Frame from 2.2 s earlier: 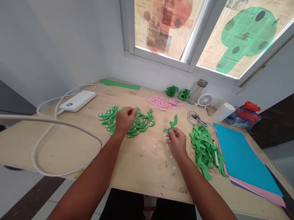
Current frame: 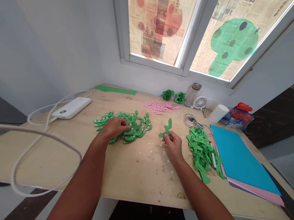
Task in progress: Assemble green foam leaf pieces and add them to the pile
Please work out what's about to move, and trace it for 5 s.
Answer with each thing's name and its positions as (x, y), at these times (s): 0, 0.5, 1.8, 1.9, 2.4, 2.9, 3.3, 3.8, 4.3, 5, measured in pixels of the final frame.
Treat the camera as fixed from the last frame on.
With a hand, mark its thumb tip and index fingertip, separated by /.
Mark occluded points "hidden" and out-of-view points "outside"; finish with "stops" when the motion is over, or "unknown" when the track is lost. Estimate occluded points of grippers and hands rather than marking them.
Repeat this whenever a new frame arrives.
green foam leaf piece with white dots: hidden (126, 125) (159, 125) (163, 126) (160, 122) (157, 123) (157, 124) (160, 129) (162, 133) (158, 133)
left hand: (130, 128)/(127, 131) (129, 125)/(125, 127) (159, 129)/(155, 126) (163, 131)/(159, 127) (162, 126)/(162, 120) (157, 124)/(156, 124) (158, 126)/(157, 126) (159, 129)/(159, 129) (160, 133)/(160, 136) (158, 131)/(157, 135)
right hand: (165, 135)/(162, 135) (164, 134)/(163, 136) (163, 134)/(163, 138) (164, 134)/(163, 137) (165, 133)/(164, 136) (164, 134)/(163, 137) (163, 133)/(163, 137) (164, 134)/(163, 139) (161, 137)/(159, 139) (159, 139)/(159, 143)

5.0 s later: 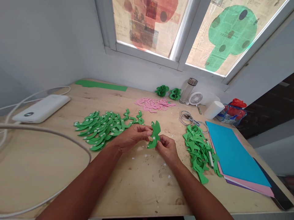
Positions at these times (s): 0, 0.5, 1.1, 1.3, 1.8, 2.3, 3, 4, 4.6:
left hand: (153, 134)/(152, 139) (154, 132)/(153, 135) (157, 133)/(158, 135) (155, 134)/(158, 133) (159, 137)/(157, 131) (160, 136)/(158, 132) (160, 137)/(159, 133) (160, 136)/(159, 133) (159, 134)/(158, 131)
right hand: (155, 142)/(155, 146) (160, 138)/(159, 137) (161, 137)/(161, 138) stops

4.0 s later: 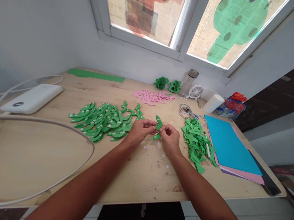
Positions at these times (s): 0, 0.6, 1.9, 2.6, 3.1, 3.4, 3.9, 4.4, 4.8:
plain green foam leaf piece: (159, 127) (158, 127) (162, 127) (163, 127) (161, 128) (160, 128) (154, 138) stops
green foam leaf piece with white dots: (158, 129) (158, 129) (160, 132) (160, 132) (159, 133) (159, 133) (156, 141) stops
left hand: (159, 128)/(158, 125) (157, 127)/(157, 123) (160, 132)/(162, 129) (160, 130)/(160, 127) (160, 131)/(158, 133) (160, 130)/(158, 132) (156, 133)/(161, 126) (156, 132)/(159, 128) (156, 133)/(157, 130)
right hand: (160, 130)/(160, 131) (160, 130)/(160, 130) (161, 129)/(162, 129) (161, 129)/(162, 128) (160, 129)/(159, 128) (160, 129)/(159, 127) (156, 135)/(153, 134) (157, 133)/(155, 132) (158, 132)/(155, 133)

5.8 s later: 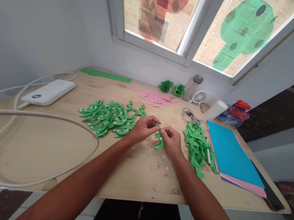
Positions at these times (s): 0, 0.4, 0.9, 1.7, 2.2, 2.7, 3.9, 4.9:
left hand: (161, 129)/(160, 126) (159, 126)/(160, 125) (159, 125)/(160, 125) (159, 122)/(157, 124) (161, 126)/(159, 122) (162, 128)/(160, 128) stops

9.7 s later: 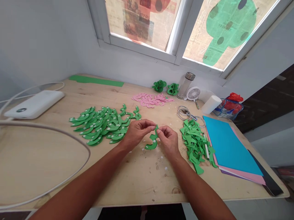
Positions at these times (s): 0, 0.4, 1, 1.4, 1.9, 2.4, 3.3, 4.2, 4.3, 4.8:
plain green foam leaf piece: (153, 137) (154, 136) (154, 136) (154, 136) (153, 136) (154, 137) (153, 138) (153, 136) (154, 136) (159, 133)
left hand: (156, 127)/(156, 127) (156, 127)/(156, 127) (152, 123)/(153, 129) (157, 128)/(157, 131) (155, 130)/(156, 130) (156, 132)/(156, 133) (157, 132)/(156, 132) (156, 129)/(156, 129) (156, 129)/(157, 128) (158, 134)/(158, 134)

